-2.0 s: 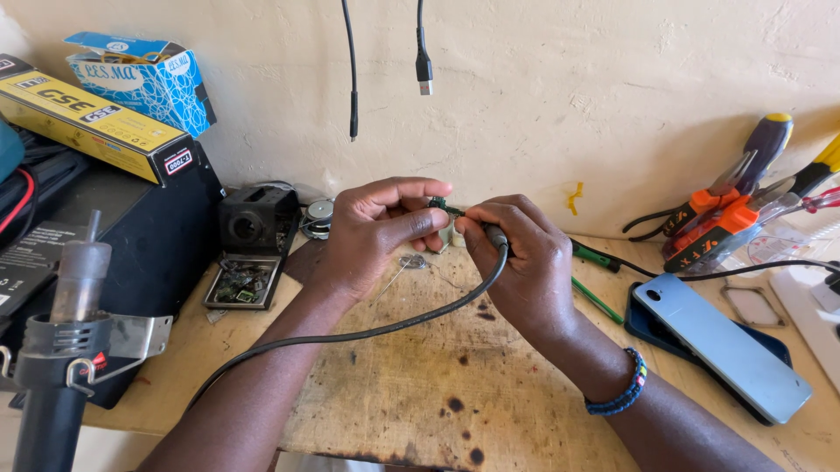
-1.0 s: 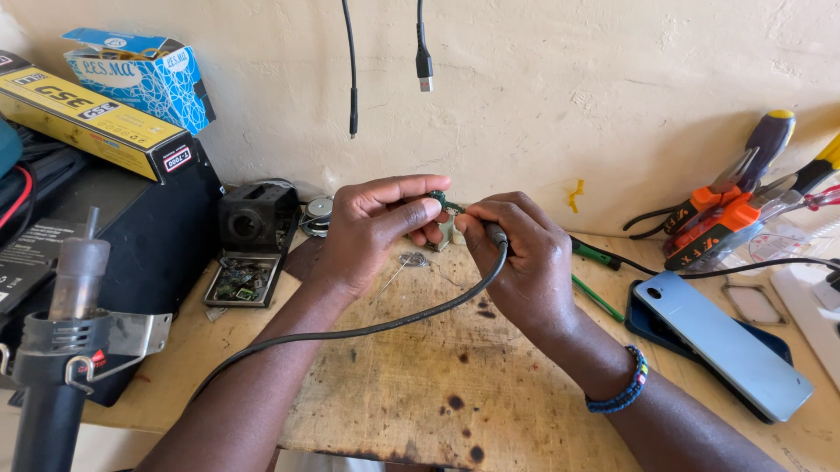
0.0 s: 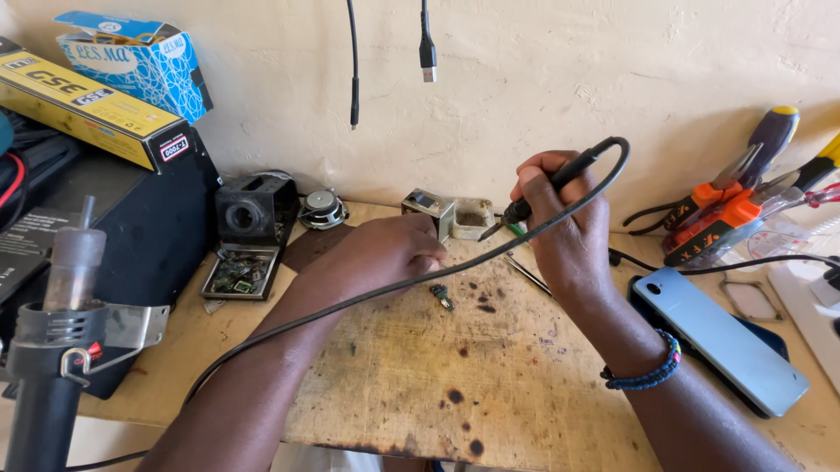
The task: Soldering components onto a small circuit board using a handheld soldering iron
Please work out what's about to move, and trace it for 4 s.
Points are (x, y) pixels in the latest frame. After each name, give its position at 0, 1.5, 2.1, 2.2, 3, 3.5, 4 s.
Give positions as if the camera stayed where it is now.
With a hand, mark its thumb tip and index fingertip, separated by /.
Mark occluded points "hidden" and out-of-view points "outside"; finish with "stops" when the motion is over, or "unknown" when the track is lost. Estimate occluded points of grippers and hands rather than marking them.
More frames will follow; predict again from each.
black corded soldering iron: (532, 201) (490, 237) (503, 219) (489, 226) (516, 211) (490, 231) (485, 235)
small coil of solder wire: hidden (385, 299) (424, 253) (423, 251) hidden hidden hidden
left hand: (433, 257)/(441, 263) (433, 296)/(406, 300) (419, 248)/(424, 247) (416, 246)/(424, 244) (417, 294)/(422, 292) (419, 297)/(414, 290) (423, 302)/(420, 293)
right hand: (527, 168)/(517, 171) (482, 198)/(469, 204) (462, 213)/(457, 208) (450, 221)/(444, 217) (532, 159)/(518, 169) (494, 181)/(487, 189) (484, 187)/(476, 195)

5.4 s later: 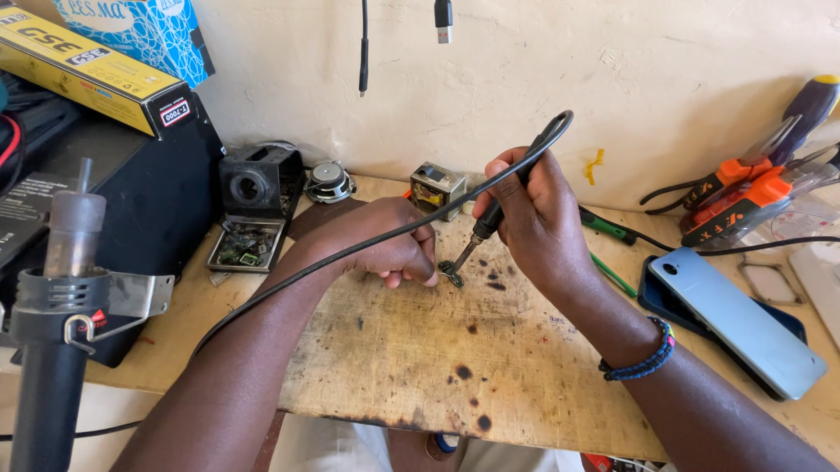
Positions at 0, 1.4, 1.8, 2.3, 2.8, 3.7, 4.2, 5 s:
black corded soldering iron: (495, 214) (512, 203) (514, 200) (506, 204) (503, 207) (499, 212) stops
left hand: (428, 283)/(425, 273) (436, 260)/(442, 254) (437, 225)/(435, 234) (427, 268)/(423, 259) (432, 277)/(430, 269) (434, 277)/(435, 269) stops
right hand: (494, 162)/(486, 174) (512, 148)/(505, 160) (520, 152)/(513, 159) (513, 155)/(502, 167) (509, 159)/(498, 167) stops

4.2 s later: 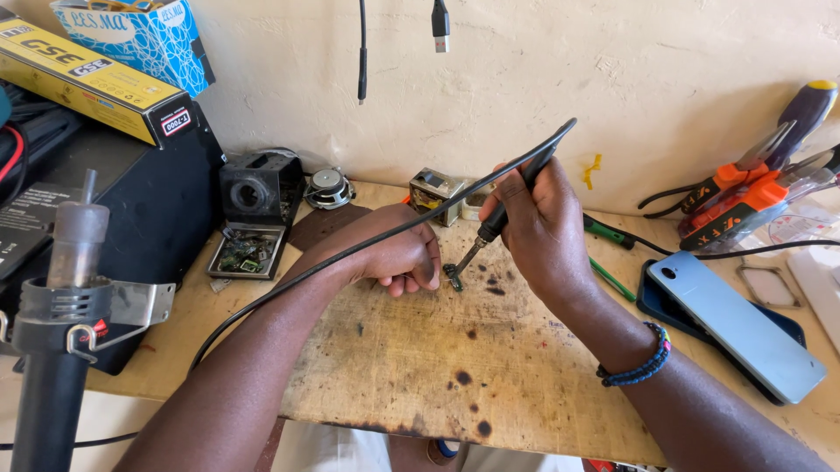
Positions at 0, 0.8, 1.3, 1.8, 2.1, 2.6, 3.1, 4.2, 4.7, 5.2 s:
left hand: (435, 282)/(437, 273) (434, 281)/(436, 271) (435, 281)/(435, 271) (435, 280)/(435, 272) (437, 279)/(433, 269) (438, 280)/(436, 271) (437, 281)/(435, 267) (437, 275)/(434, 265) (444, 253)/(434, 250) (442, 258)/(435, 258)

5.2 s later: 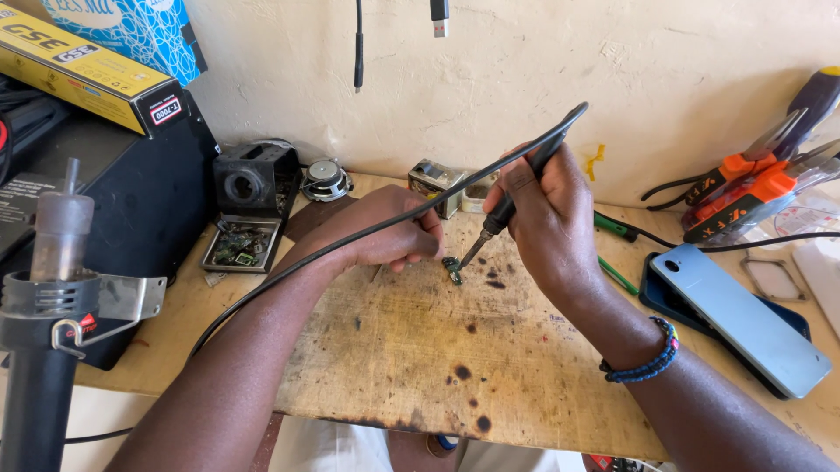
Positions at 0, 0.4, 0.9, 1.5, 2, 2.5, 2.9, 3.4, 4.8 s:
black corded soldering iron: (504, 210) (512, 206) (542, 175) (387, 158) (383, 163) (535, 142) (522, 156) (547, 180) (519, 219)
small coil of solder wire: (441, 257) (439, 248) (422, 239) (401, 229) hidden hidden hidden hidden hidden
left hand: (441, 251)/(434, 251) (432, 241)/(435, 240) (445, 230)/(438, 227) (331, 207)/(322, 196) (334, 217)/(318, 189) (400, 214)/(399, 232) (432, 270)/(448, 259) (453, 275)/(451, 259) (444, 255)/(453, 251)
right hand: (511, 159)/(496, 168) (516, 151)/(503, 162) (544, 132)/(534, 145) (365, 136)/(387, 133) (363, 157)/(377, 147) (524, 130)/(542, 125) (507, 144)/(520, 143) (537, 162)/(553, 152) (489, 232)/(511, 215)

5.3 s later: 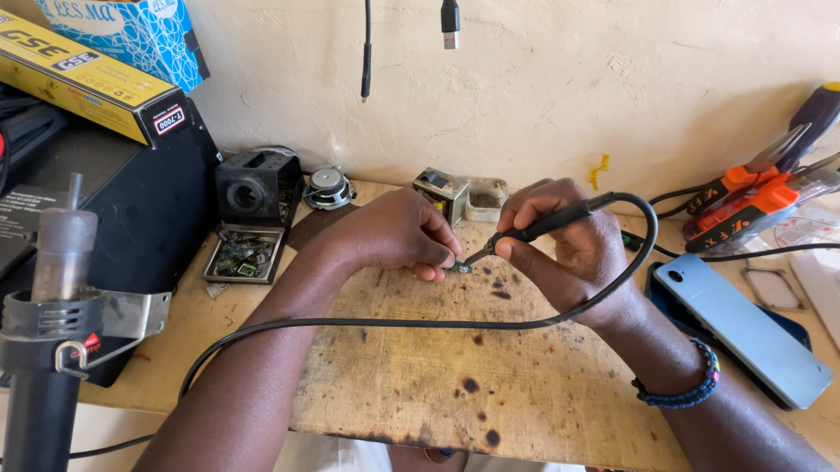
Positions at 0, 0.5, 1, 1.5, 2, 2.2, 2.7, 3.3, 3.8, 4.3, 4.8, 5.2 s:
right hand: (498, 240)/(522, 224) (499, 243)/(519, 227) (498, 244)/(518, 228) (498, 244)/(516, 230) (496, 247)/(515, 233) (496, 248)/(515, 233) (496, 255)/(512, 240) (492, 260)/(499, 252) (490, 255)/(496, 245) (492, 249)/(499, 237) (493, 243)/(506, 236) (493, 249)/(508, 245)

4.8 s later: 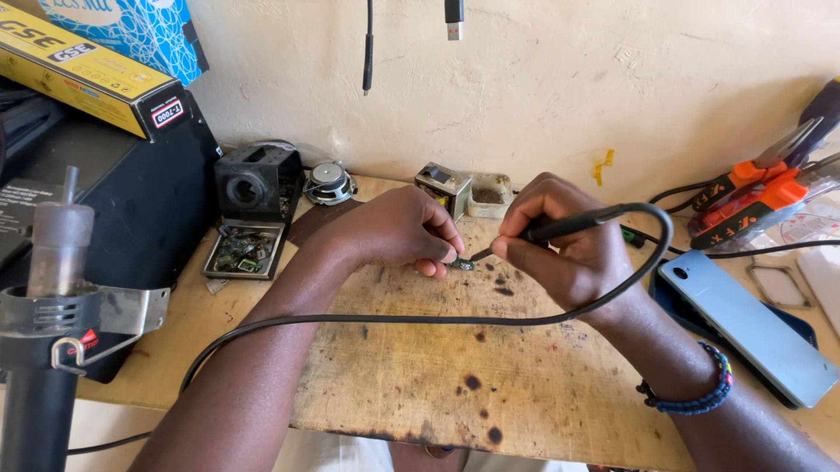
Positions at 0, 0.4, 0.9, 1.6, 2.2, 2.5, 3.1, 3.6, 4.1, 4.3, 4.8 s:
right hand: (497, 238)/(510, 231) (497, 244)/(513, 240) (495, 245)/(508, 243) (493, 247)/(507, 247) (488, 257)/(507, 253) (486, 259)/(504, 257) (484, 262)/(503, 257) (483, 263)/(503, 260) (496, 252)/(515, 245) (496, 253)/(516, 249) (491, 256)/(511, 254)

